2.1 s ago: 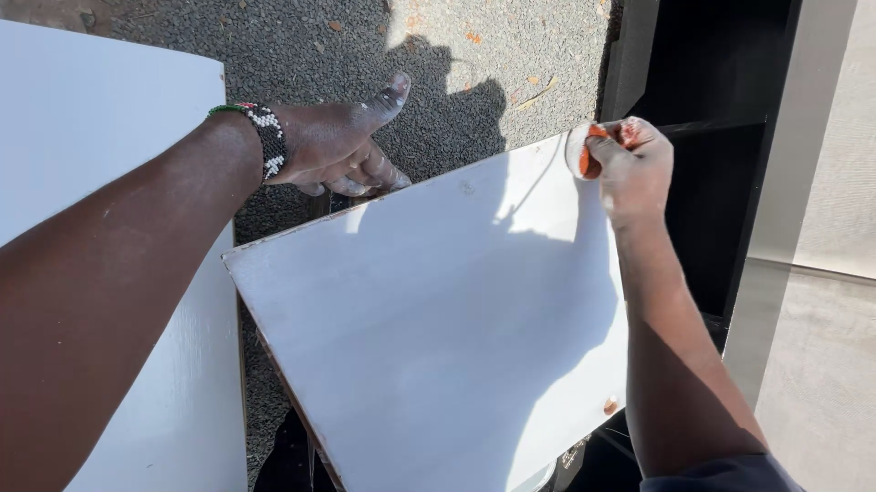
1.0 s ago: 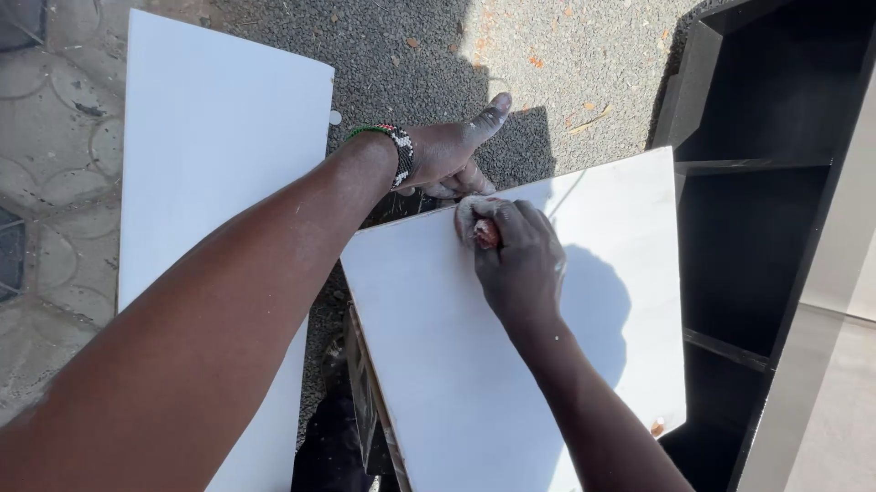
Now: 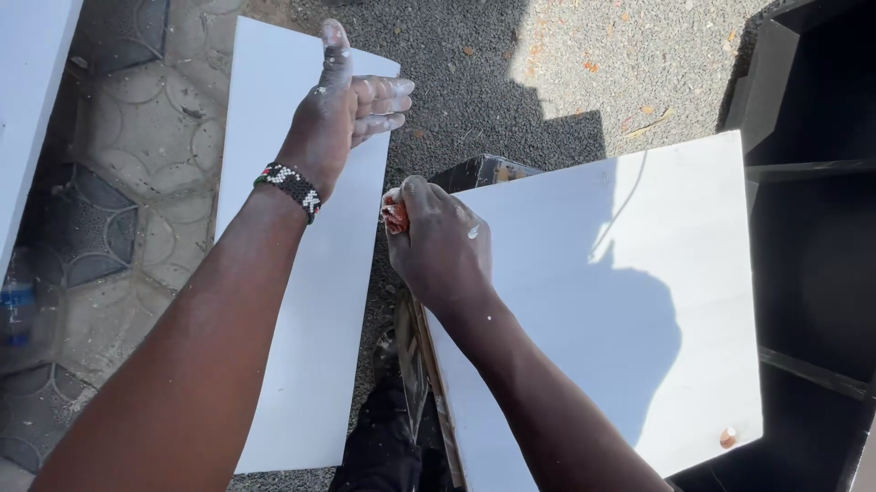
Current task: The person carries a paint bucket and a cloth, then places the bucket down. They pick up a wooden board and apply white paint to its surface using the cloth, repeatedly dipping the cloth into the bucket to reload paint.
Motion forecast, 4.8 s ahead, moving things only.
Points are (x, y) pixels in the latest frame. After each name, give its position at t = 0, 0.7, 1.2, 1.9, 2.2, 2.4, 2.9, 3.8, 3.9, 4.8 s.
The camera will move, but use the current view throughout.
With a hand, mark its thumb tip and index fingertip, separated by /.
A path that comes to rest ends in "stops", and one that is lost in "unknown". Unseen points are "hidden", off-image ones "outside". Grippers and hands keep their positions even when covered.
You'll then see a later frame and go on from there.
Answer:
orange paint-soaked cloth pad: (394, 212) outside (583, 483) (573, 474) (574, 491) outside outside outside (732, 473) (603, 490)
left hand: (330, 37)/(416, 95) outside outside outside outside outside outside outside outside outside
right hand: (408, 229)/(408, 220) outside (581, 491)/(586, 475) (578, 478)/(571, 477) outside/(579, 491) outside outside outside (715, 475)/(717, 467) (611, 484)/(615, 484)

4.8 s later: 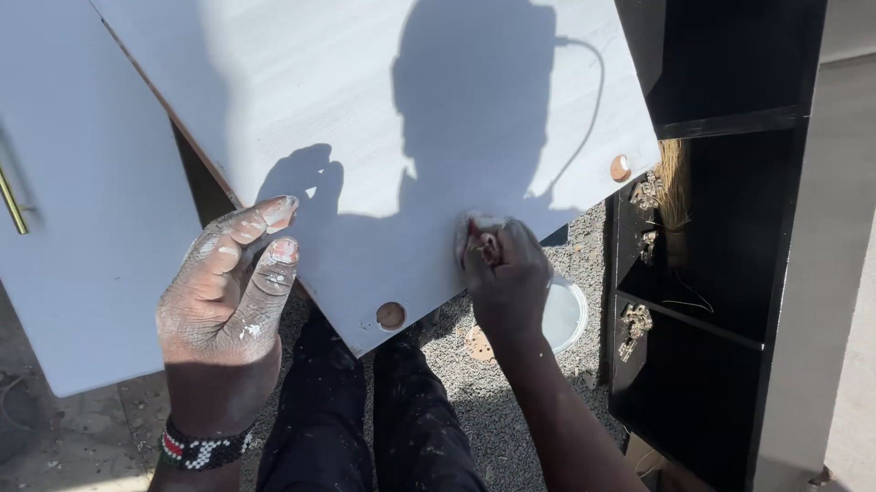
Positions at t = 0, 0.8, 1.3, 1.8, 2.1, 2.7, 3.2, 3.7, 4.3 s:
orange paint-soaked cloth pad: (479, 241) (330, 281) (414, 225) (518, 350) (531, 316) (518, 294) (517, 316) (519, 325) (547, 174)
left hand: (285, 245)/(278, 224) (358, 188)/(359, 144) (251, 138)/(268, 149) (483, 370)/(500, 367) (516, 367)/(509, 353) (499, 364)/(484, 338) (487, 333)/(485, 318) (484, 326)/(490, 318) (352, 212)/(367, 241)
right hand: (484, 229)/(492, 230) (336, 310)/(333, 286) (418, 234)/(422, 233) (511, 352)/(529, 343) (530, 320)/(536, 307) (515, 299)/(511, 295) (527, 313)/(521, 312) (528, 317)/(526, 319) (543, 176)/(540, 171)

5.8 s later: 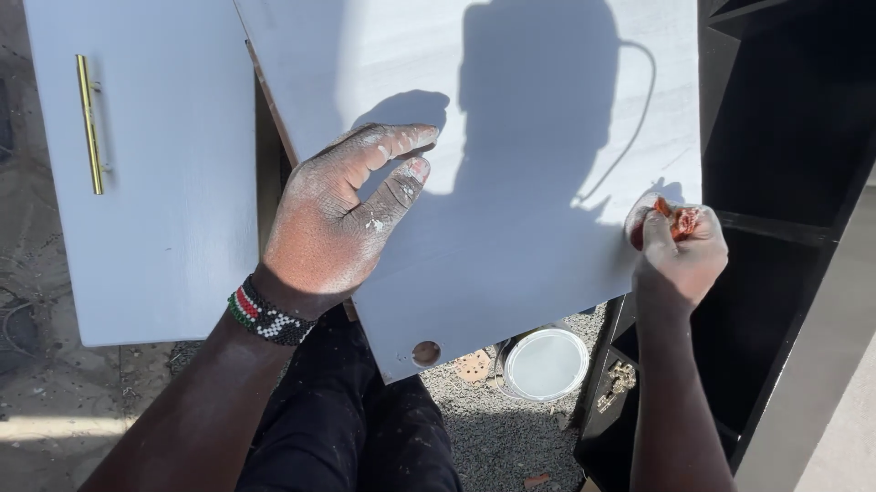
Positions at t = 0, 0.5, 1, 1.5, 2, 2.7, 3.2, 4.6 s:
orange paint-soaked cloth pad: (654, 223) (735, 188) (678, 182) (341, 284) (548, 382) (521, 342) (516, 360) (610, 183)
left hand: (420, 162)/(438, 132) (448, 144)/(459, 123) (467, 128)/(469, 116) (539, 172)/(537, 178) (558, 409)/(553, 394) (512, 383)/(504, 353) (509, 365)/(502, 348) (357, 139)/(380, 141)
right hand: (640, 213)/(644, 221) (714, 183)/(711, 196) (657, 179)/(664, 200) (342, 297)/(355, 266) (546, 380)/(547, 379) (517, 341)/(514, 338) (526, 360)/(522, 361) (587, 183)/(589, 191)

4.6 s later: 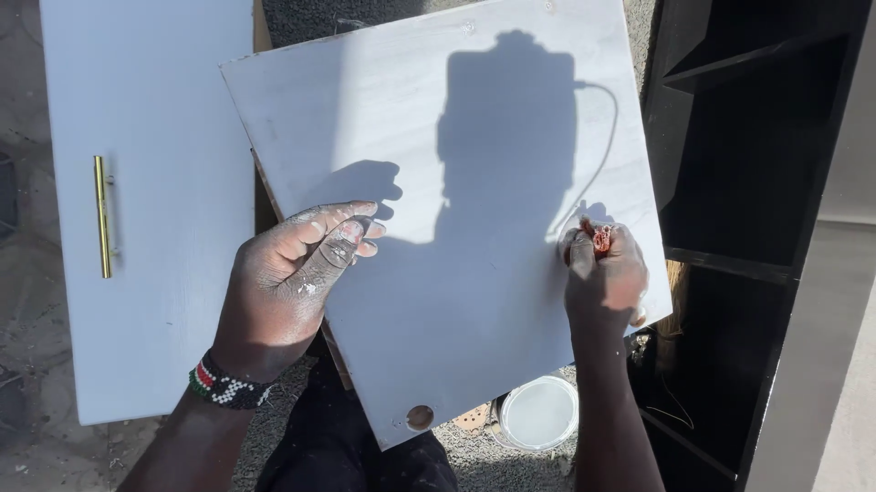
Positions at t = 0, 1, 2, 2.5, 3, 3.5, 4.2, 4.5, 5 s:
orange paint-soaked cloth pad: (584, 242) (657, 220) (495, 228) (396, 248) (226, 285) (550, 445) (508, 384) (503, 388) (510, 418)
left hand: (357, 230)/(377, 227) (352, 190)/(366, 168) (382, 161)/(389, 132) (360, 158)/(372, 151) (260, 153)/(271, 112) (549, 475)/(555, 461) (504, 438)/(487, 419) (499, 435)/(483, 416) (487, 397)/(486, 395)
right hand: (564, 242)/(566, 249) (645, 222)/(643, 231) (512, 228)/(505, 220) (402, 247)/(411, 244) (257, 288)/(257, 283) (548, 442)/(555, 444) (508, 383)/(512, 378) (512, 387)/(507, 385) (520, 411)/(522, 415)

